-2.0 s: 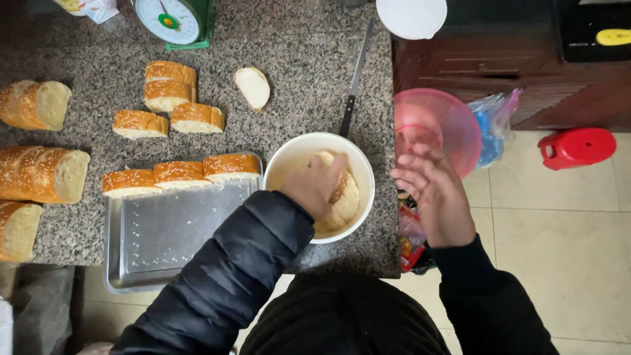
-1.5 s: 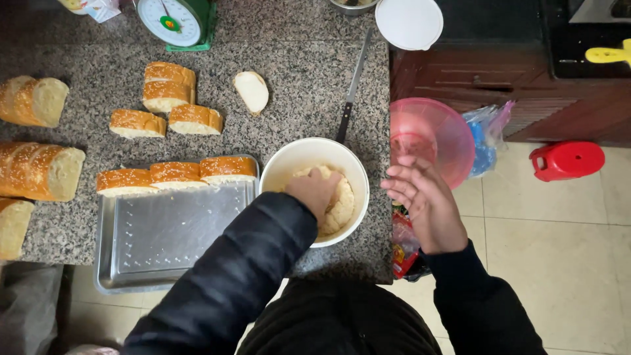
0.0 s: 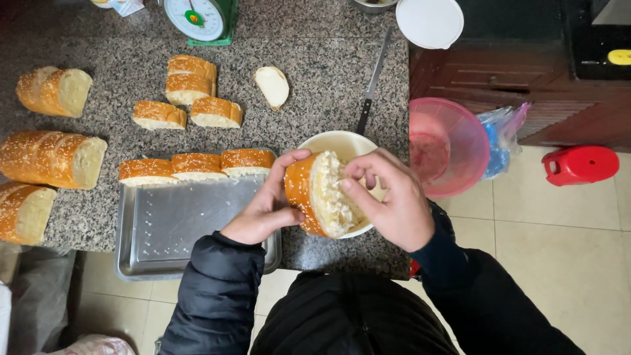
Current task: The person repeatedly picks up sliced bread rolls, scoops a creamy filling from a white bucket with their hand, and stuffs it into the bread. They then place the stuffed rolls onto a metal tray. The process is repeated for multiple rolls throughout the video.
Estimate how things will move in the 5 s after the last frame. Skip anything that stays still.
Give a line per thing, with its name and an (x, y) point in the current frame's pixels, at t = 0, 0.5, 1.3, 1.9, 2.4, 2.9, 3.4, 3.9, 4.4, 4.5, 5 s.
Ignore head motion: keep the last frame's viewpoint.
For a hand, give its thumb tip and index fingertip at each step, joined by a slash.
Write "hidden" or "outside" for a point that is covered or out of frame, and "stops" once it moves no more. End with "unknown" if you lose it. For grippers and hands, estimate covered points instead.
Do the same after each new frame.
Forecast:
sesame bread slice: (317, 193) (301, 187) (296, 197) (289, 202) (299, 207) (289, 216) (207, 234) (132, 218) (149, 193) stops
left hand: (298, 215)/(304, 152) (285, 207)/(283, 147) (285, 219)/(280, 154) (277, 225)/(267, 161) (286, 230)/(272, 166) (279, 240)/(257, 174) (200, 259)/(170, 199) (126, 231)/(108, 212) (120, 209)/(123, 194) stops
right hand: (346, 181)/(348, 174) (362, 192)/(351, 181) (326, 208)/(319, 207) (353, 191)/(341, 186) (334, 202)/(331, 207) (326, 221)/(325, 215) (312, 191)/(307, 179) (174, 230)/(186, 212) (183, 193)/(204, 190) stops

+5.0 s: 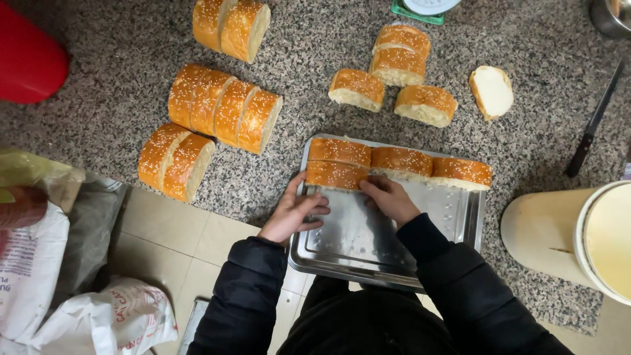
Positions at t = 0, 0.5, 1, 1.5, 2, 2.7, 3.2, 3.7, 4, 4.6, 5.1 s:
sesame bread slice: (260, 122) (262, 121) (262, 113) (353, 182) outside (588, 226) (606, 228) outside outside outside outside
left hand: (320, 195)/(304, 173) (248, 138)/(251, 152) (259, 113)/(239, 139) (315, 171)/(295, 149) outside (559, 250)/(588, 215) (574, 254)/(606, 222) outside outside outside outside
right hand: (357, 181)/(365, 180) (384, 195)/(380, 188) (406, 201)/(400, 192) (423, 227)/(431, 179) outside outside outside outside outside outside outside

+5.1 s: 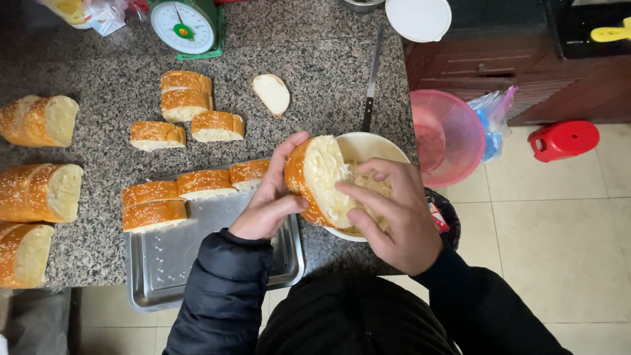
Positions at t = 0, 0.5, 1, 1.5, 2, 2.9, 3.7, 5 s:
sesame bread slice: (320, 182) (318, 175) (321, 177) (324, 169) (388, 169) (368, 188) (362, 176) (341, 182)
left hand: (304, 203)/(302, 137) (291, 195)/(290, 128) (299, 197)/(298, 132) (302, 198)/(284, 127) (358, 216)/(332, 140) (363, 209)/(380, 176) (357, 203)/(366, 159) (318, 205)/(312, 139)
right hand: (352, 208)/(339, 185) (368, 207)/(367, 193) (346, 203)/(367, 186) (373, 196)/(393, 161) (410, 175)/(417, 130) (455, 154)/(454, 145) (446, 156)/(439, 149) (392, 181)/(399, 168)

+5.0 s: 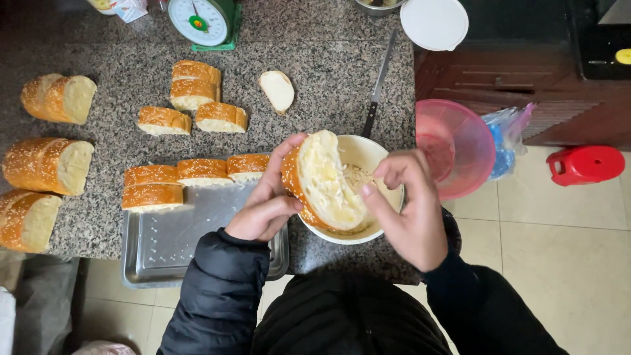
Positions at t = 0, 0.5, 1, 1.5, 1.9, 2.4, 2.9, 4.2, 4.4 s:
sesame bread slice: (323, 182) (298, 202) (176, 226) (177, 221) (200, 196) (197, 193) (204, 193) stops
sesame bread slice: (35, 223) (35, 223) (35, 223) (35, 223) (35, 223) (35, 223) (35, 223) (24, 217) (13, 230)
left hand: (297, 203)/(300, 136) (280, 229)/(273, 155) (164, 250)/(156, 185) (178, 231)/(157, 216) (193, 212)/(185, 197) (190, 216)/(183, 196) (145, 228)/(141, 207) (8, 221)/(6, 247) outside
right hand: (370, 186)/(378, 173) (318, 205)/(338, 145) (222, 227)/(222, 181) (219, 230)/(235, 215) (230, 193)/(251, 189) (223, 190)/(248, 190) (224, 190)/(248, 189) (197, 204)/(200, 203) (194, 208)/(196, 207)

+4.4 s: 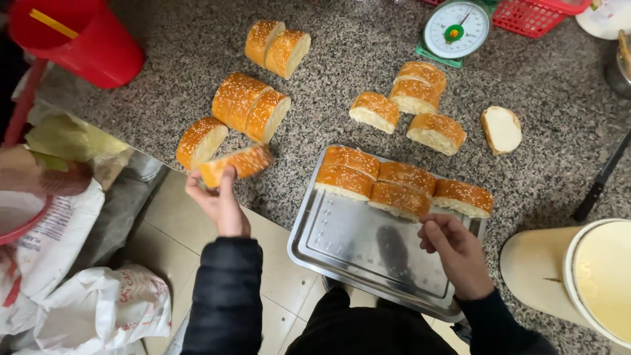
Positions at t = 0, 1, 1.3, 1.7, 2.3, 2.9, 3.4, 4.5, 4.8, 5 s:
sesame bread slice: (235, 166) outside (602, 276) (568, 269) outside outside outside outside outside outside
left hand: (229, 169)/(203, 172) outside (592, 308)/(625, 269) (559, 291)/(591, 263) outside outside (614, 295)/outside (611, 284)/(626, 221) outside outside
right hand: (431, 226)/(421, 223) outside outside outside outside outside outside outside outside outside

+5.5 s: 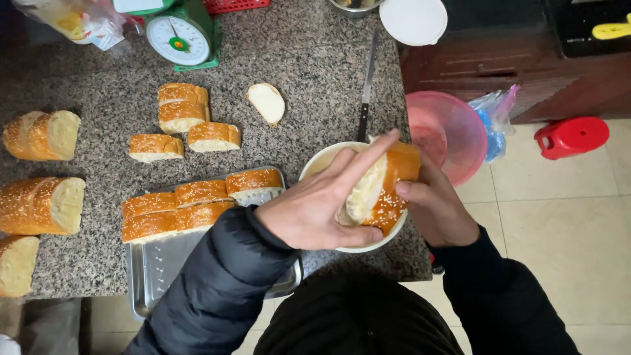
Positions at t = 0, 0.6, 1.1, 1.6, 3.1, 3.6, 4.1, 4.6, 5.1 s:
sesame bread slice: (382, 187) (369, 197) (361, 184) (329, 183) (332, 210) (338, 219) (340, 235) (256, 250) (187, 256)
left hand: (378, 239)/(392, 130) (351, 230)/(382, 188) (352, 217)/(367, 174) (318, 211)/(327, 144) (319, 235)/(314, 170) (325, 242)/(321, 177) (329, 260)/(315, 191) (249, 277)/(211, 218) (178, 284)/(156, 230)
right hand: (397, 187)/(384, 147) (462, 149)/(445, 144) (459, 159)/(443, 157) (418, 177)/(408, 164) (360, 179)/(371, 170) (361, 181)/(359, 180) (349, 202)/(364, 166) (290, 230)/(289, 191) (217, 256)/(219, 255)

